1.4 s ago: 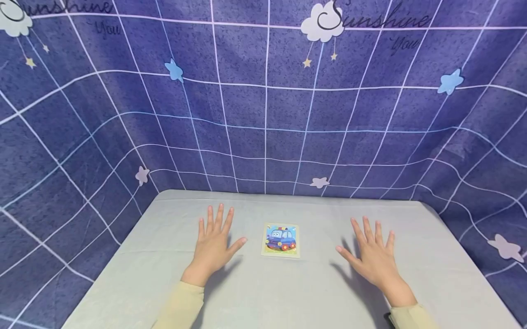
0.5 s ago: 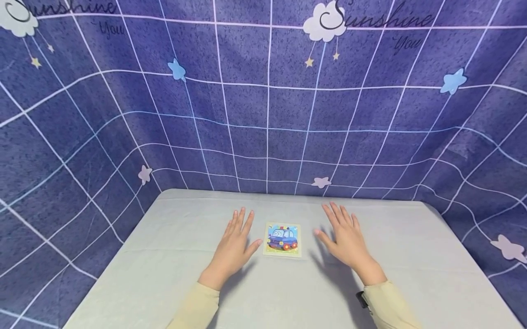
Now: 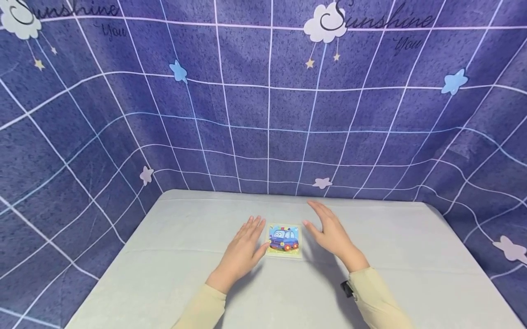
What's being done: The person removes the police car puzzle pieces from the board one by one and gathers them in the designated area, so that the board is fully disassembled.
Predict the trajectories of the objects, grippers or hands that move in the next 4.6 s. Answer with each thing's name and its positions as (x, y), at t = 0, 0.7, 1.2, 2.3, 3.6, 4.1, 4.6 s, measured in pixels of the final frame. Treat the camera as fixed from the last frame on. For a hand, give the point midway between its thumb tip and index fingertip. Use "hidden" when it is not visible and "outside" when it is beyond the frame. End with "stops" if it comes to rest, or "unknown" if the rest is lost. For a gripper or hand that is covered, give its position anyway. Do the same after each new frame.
light blue sky corner puzzle piece: (275, 230) (275, 230) (275, 230) (275, 230) (274, 226) (305, 223) (311, 227)
left hand: (261, 232) (275, 253) (275, 261) (274, 262) unknown
right hand: (301, 211) (281, 216) (272, 224) (269, 230) (271, 227) (301, 222) (307, 227)

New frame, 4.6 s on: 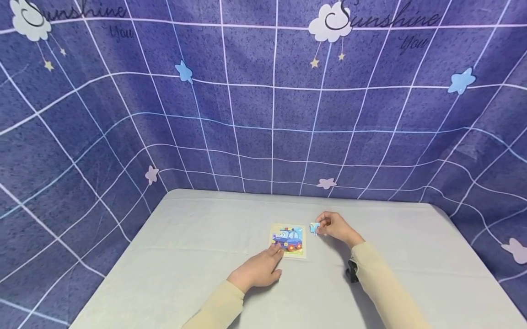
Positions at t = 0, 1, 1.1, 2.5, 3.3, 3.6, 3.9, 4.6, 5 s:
puzzle piece with red siren light: (288, 231) (288, 231) (288, 231) (286, 231) (287, 229) (289, 225) (298, 223) (321, 221) (329, 226)
right hand: (311, 227) (303, 223) (298, 222) (277, 232) (282, 227) (283, 225) (292, 220) (315, 219) (323, 224)

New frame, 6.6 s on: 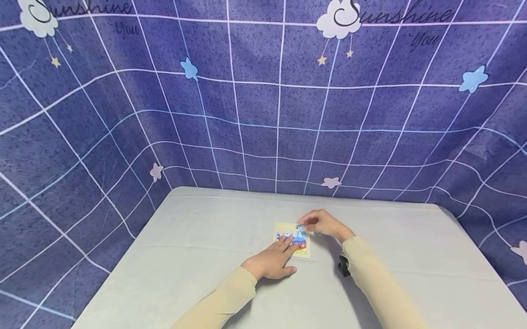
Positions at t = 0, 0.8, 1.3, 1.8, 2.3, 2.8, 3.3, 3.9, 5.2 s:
light blue corner puzzle piece with car roof: (301, 231) (302, 231) (302, 230) (302, 230) (300, 229) (325, 219) (352, 227) (352, 229) (353, 231)
right hand: (297, 226) (295, 234) (294, 234) (297, 230) (296, 228) (319, 217) (346, 225) (346, 229) (284, 229)

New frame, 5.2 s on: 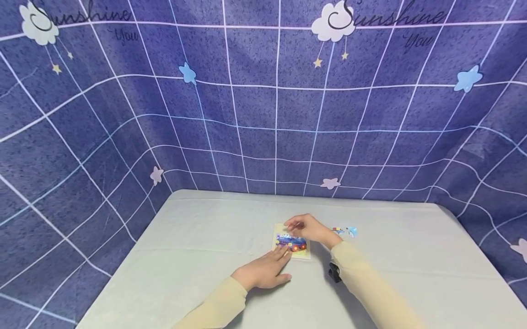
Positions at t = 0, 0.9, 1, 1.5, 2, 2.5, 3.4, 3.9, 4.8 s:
puzzle piece with blue car hood: (282, 239) (282, 238) (282, 238) (289, 231) (314, 234) (320, 243) stops
right hand: (284, 230) (276, 236) (276, 236) (286, 230) (311, 233) (318, 242) (305, 233) (286, 238) (288, 237)

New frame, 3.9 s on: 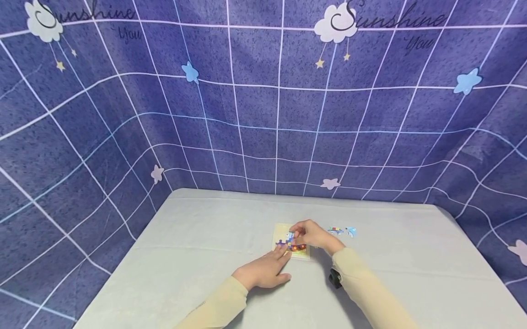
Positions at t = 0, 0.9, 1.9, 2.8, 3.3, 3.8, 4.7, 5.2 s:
blue and white windshield puzzle piece: (291, 239) (291, 238) (310, 233) (337, 242) stops
right hand: (286, 238) (288, 236) (307, 229) (333, 240) (334, 242) (312, 230) (296, 240) (298, 237)

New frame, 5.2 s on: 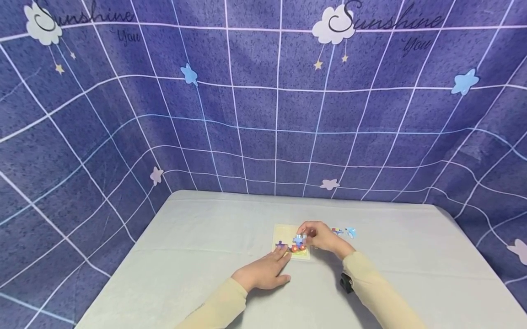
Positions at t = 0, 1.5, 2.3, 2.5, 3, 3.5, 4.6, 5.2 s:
puzzle piece with blue car rear: (299, 240) (354, 242) (354, 246) stops
right hand: (297, 238) (350, 241) (351, 245) (351, 246) (330, 231) (290, 232) (278, 241) (280, 238)

